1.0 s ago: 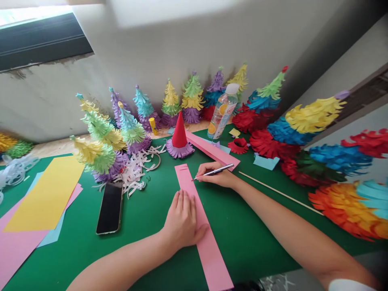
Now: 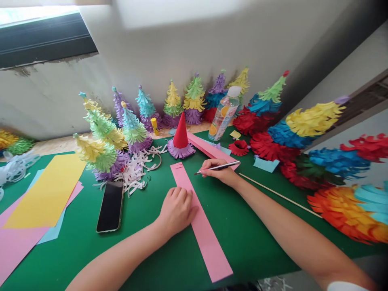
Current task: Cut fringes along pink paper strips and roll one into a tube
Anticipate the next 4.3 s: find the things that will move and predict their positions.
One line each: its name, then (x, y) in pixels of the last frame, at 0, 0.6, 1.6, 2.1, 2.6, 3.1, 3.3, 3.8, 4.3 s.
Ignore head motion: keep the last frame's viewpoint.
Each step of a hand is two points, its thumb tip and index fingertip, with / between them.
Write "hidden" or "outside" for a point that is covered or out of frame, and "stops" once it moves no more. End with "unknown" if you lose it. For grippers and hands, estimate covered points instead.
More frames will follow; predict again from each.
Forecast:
pink paper strip: (198, 215) (197, 218) (188, 208) (173, 219) (174, 215) (189, 205) (190, 209) (194, 212) (194, 212)
pen-style craft knife: (217, 167) (217, 167) (203, 172) (203, 170) (205, 166) (231, 164) (219, 166) (205, 174) (203, 174)
left hand: (197, 207)/(194, 191) (193, 201)/(191, 187) (180, 191)/(186, 197) (191, 188)/(185, 196) (175, 182)/(188, 194) (180, 189)/(185, 178) (185, 200)/(186, 186) (189, 206)/(186, 189) (189, 205)/(188, 189)
right hand: (201, 173)/(204, 172) (200, 172)/(204, 172) (197, 191)/(190, 176) (192, 185)/(191, 174) (195, 178)/(192, 168) (230, 151)/(215, 167) (206, 165)/(199, 169) (191, 183)/(192, 180) (190, 183)/(191, 181)

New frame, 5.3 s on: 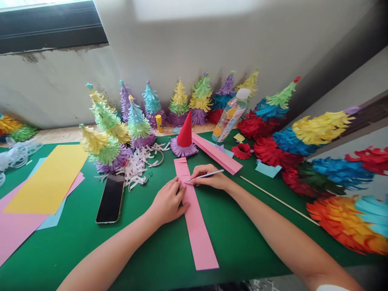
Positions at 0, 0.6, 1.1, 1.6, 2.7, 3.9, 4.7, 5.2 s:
pen-style craft knife: (205, 175) (205, 176) (215, 173) (207, 174) (208, 174) (213, 171) (205, 178) (217, 175)
right hand: (192, 182)/(191, 181) (193, 183)/(192, 181) (203, 180)/(202, 179) (195, 181)/(194, 177) (196, 181)/(195, 180) (197, 176)/(198, 173) (193, 184)/(192, 183) (205, 183)/(205, 181)

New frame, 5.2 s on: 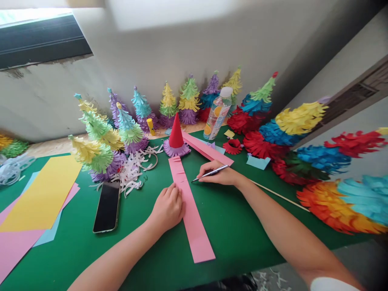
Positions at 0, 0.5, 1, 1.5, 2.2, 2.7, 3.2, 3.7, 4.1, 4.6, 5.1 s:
pen-style craft knife: (210, 173) (205, 174) (203, 172) (200, 175) (198, 175) (206, 173) (204, 173) (203, 173) (202, 173) (200, 178) (200, 179)
left hand: (185, 202)/(183, 191) (190, 211)/(183, 191) (187, 205)/(182, 186) (185, 203)/(183, 188) stops
right hand: (199, 181)/(199, 180) (193, 182)/(192, 179) (190, 178)/(190, 176) (188, 181)/(186, 178) (186, 182)/(186, 180) (195, 180)/(194, 179) (193, 179)/(192, 177) (191, 179)/(190, 177) (189, 178)/(189, 176) (187, 184)/(187, 182) (188, 184)/(187, 183)

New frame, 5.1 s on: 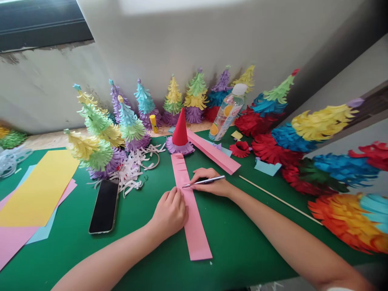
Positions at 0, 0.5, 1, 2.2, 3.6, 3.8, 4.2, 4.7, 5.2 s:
pen-style craft knife: (204, 182) (205, 183) (215, 180) (210, 177) (204, 179) (211, 176) (212, 174) (207, 177) (205, 181)
left hand: (187, 205)/(184, 195) (186, 203)/(185, 197) (184, 204)/(185, 195) (191, 215)/(187, 190) (190, 211)/(186, 192) stops
right hand: (190, 188)/(190, 186) (191, 187)/(192, 187) (202, 186)/(202, 185) (195, 182)/(194, 180) (193, 186)/(191, 184) (199, 184)/(198, 181) (199, 181)/(197, 178) (195, 184)/(194, 181) (192, 188)/(191, 185)

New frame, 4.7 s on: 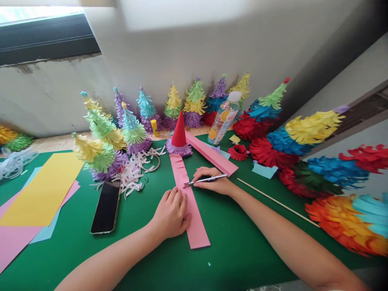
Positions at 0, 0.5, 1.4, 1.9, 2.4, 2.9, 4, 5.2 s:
pen-style craft knife: (206, 179) (204, 183) (215, 180) (208, 183) (206, 184) (205, 187) (211, 182) (207, 189)
left hand: (190, 213)/(187, 195) (190, 212)/(188, 199) (189, 212)/(190, 199) (189, 212)/(189, 196) (190, 210)/(189, 201) (189, 210)/(189, 202) (188, 209)/(189, 202) (192, 217)/(191, 205)
right hand: (194, 186)/(193, 183) (191, 190)/(190, 187) (203, 187)/(201, 185) (196, 189)/(194, 187) (193, 192)/(192, 189) (192, 193)/(191, 191) (198, 191)/(197, 188) (194, 197)/(192, 194)

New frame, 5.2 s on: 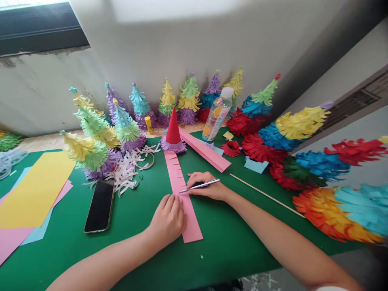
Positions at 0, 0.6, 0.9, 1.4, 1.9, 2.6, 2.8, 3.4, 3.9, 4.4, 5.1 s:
pen-style craft knife: (200, 185) (204, 185) (211, 182) (205, 184) (203, 185) (201, 188) (200, 188) (201, 189) (211, 184) (208, 186) (204, 186)
left hand: (185, 213)/(184, 201) (184, 211)/(183, 202) (183, 211)/(184, 201) (183, 211)/(185, 199) (184, 211)/(185, 199) (182, 211)/(183, 207) (183, 212)/(183, 207) (183, 210)/(182, 211) (184, 211)/(183, 210) (185, 216)/(189, 208) (184, 216)/(188, 208)
right hand: (187, 193)/(186, 190) (190, 192)/(189, 191) (198, 190)/(197, 188) (193, 190)/(192, 189) (190, 191)/(189, 188) (188, 195)/(186, 193) (188, 196)/(186, 193) (188, 195)/(187, 194) (199, 193)/(198, 191) (195, 193)/(194, 191) (192, 194)/(190, 192)

